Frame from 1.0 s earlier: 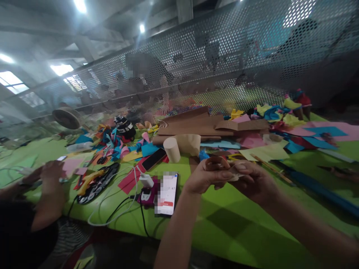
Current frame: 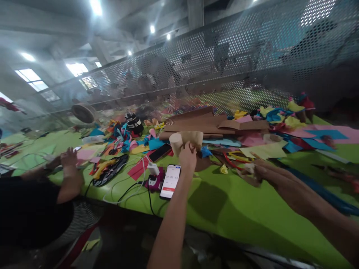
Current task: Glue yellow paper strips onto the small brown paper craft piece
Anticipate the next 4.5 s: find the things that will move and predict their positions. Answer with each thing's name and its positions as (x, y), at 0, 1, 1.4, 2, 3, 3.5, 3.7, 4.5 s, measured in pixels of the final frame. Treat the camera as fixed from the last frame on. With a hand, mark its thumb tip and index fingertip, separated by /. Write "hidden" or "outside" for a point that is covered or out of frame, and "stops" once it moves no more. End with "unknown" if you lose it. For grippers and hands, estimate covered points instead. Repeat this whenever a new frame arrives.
small brown paper cone: (191, 147) (218, 157) (218, 157) (221, 162) (225, 165) (224, 164) (223, 163) (220, 160)
large crumpled beige tissue piece: hidden (232, 156) (235, 156) (228, 164) (232, 164) (227, 162) (225, 161) (221, 160)
small crumpled beige tissue piece: (211, 184) (196, 153) stops
left hand: (193, 149)/(190, 143) (232, 160)/(226, 156) (230, 160)/(224, 158) (234, 169)/(229, 161) (237, 169)/(233, 165) (232, 170)/(232, 161) (236, 168)/(229, 161) (230, 169)/(228, 162)

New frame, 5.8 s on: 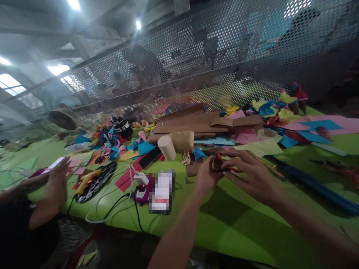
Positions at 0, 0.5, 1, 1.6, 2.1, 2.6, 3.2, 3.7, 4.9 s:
small brown paper cone: (216, 164) (217, 166) (218, 167) (218, 167) (218, 168) (218, 168) (219, 168) (217, 166) (211, 158)
right hand: (225, 170)/(221, 169) (224, 172)/(219, 172) (223, 172)/(218, 171) (225, 172)/(222, 172) (222, 173)/(221, 175) (222, 173)/(219, 173) (223, 171)/(218, 170) (222, 172)/(220, 173) (300, 173)/(293, 167)

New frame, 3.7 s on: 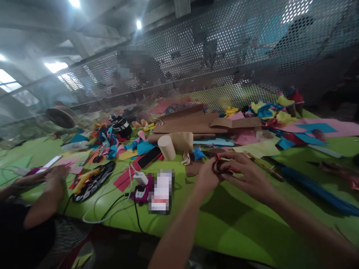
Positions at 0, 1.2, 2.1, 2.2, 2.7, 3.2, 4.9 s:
small brown paper cone: (217, 167) (211, 158) (234, 174) (234, 175) (230, 174) (235, 173) (233, 174)
large crumpled beige tissue piece: hidden (211, 158) hidden hidden hidden (237, 173) (235, 173)
pink hot glue gun: (340, 172) (340, 172) (340, 172) (340, 172) (340, 172) outside (290, 195)
left hand: (230, 176)/(226, 165) (228, 160)/(218, 161) (241, 183)/(236, 176) (242, 183)/(236, 176) (255, 188)/(238, 177) (245, 186)/(239, 173) (249, 186)/(242, 177)
right hand: (222, 172)/(219, 173) (298, 174)/(291, 167) (249, 184)/(240, 182) (253, 183)/(243, 180) (252, 186)/(238, 177) (352, 179)/outside (275, 205)/(273, 193)

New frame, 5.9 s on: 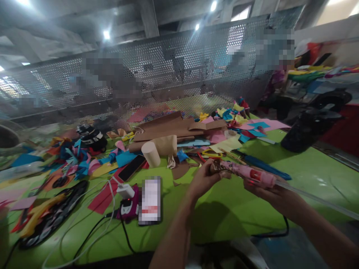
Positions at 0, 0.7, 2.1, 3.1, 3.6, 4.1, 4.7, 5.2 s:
small brown paper cone: (215, 167) (214, 167) (212, 165) (211, 164) (209, 163) (188, 155) stops
large crumpled beige tissue piece: (216, 166) (215, 165) (213, 163) (212, 163) (210, 161) (189, 154) (185, 154) (186, 156)
pink hot glue gun: (250, 173) (249, 173) (253, 173) (253, 173) (271, 163) (276, 149) (275, 153) (274, 156)
left hand: (229, 176)/(223, 169) (225, 174)/(222, 167) (220, 171)/(218, 163) (216, 171)/(215, 164) (217, 167)/(213, 161) (200, 156)/(193, 151) (196, 155)/(190, 152) (197, 155)/(192, 156)
right hand: (243, 184)/(241, 173) (242, 184)/(241, 175) (245, 184)/(244, 179) (245, 183)/(243, 179) (264, 170)/(260, 177) (271, 151)/(278, 158) (242, 156)/(244, 158) (208, 169)/(208, 170)

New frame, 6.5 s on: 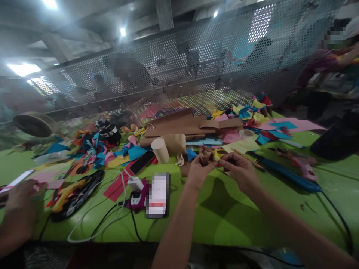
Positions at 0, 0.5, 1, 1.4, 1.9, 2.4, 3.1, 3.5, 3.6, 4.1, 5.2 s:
small brown paper cone: (205, 157) (209, 159) (214, 164) (213, 167) (214, 167) (216, 167) (221, 164) stops
folded yellow paper strip piece: (217, 157) (224, 165) (230, 168) (224, 165) (221, 166) (223, 165) (224, 161) stops
left hand: (223, 163)/(214, 157) (225, 168)/(219, 162) (222, 170)/(222, 164) (217, 173)/(223, 162) (219, 176)/(224, 164) (225, 176)/(225, 163) (227, 167)/(226, 162) (227, 168)/(225, 163) (227, 168)/(226, 164) (226, 167)/(227, 160) (225, 169)/(225, 168)
right hand: (219, 160)/(222, 163) (224, 161)/(224, 159) (232, 159)/(232, 160) (227, 158)/(228, 160) (228, 158)/(228, 161) (229, 158)/(230, 161) (230, 157)/(230, 162) (229, 158)/(229, 162) (228, 158)/(228, 162) (226, 160)/(226, 157) (224, 164)/(222, 163)

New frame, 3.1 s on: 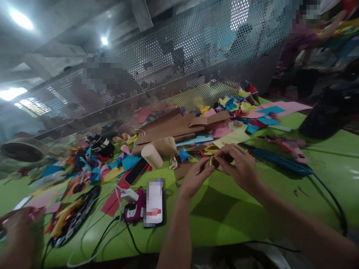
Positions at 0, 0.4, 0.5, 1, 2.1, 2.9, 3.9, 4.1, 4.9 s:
small brown paper cone: (210, 163) (209, 163) (209, 163) (209, 163) (211, 164) (203, 160) (202, 163) stops
folded yellow paper strip piece: (211, 161) (211, 161) (211, 161) (211, 159) (214, 161) (207, 155) (206, 157) (206, 157) (205, 160)
left hand: (215, 166)/(217, 160) (216, 167)/(216, 161) (216, 167)/(216, 161) (215, 166)/(217, 158) (215, 167)/(217, 165) (209, 161)/(211, 161) (206, 161)/(208, 163) (206, 162)/(209, 162) (207, 165)/(208, 163)
right hand: (217, 156)/(217, 160) (216, 156)/(217, 160) (216, 156)/(217, 160) (214, 159)/(214, 155) (213, 163)/(211, 163) (215, 153)/(213, 159) (214, 160)/(214, 163) (214, 159)/(214, 162) (214, 165)/(207, 166)

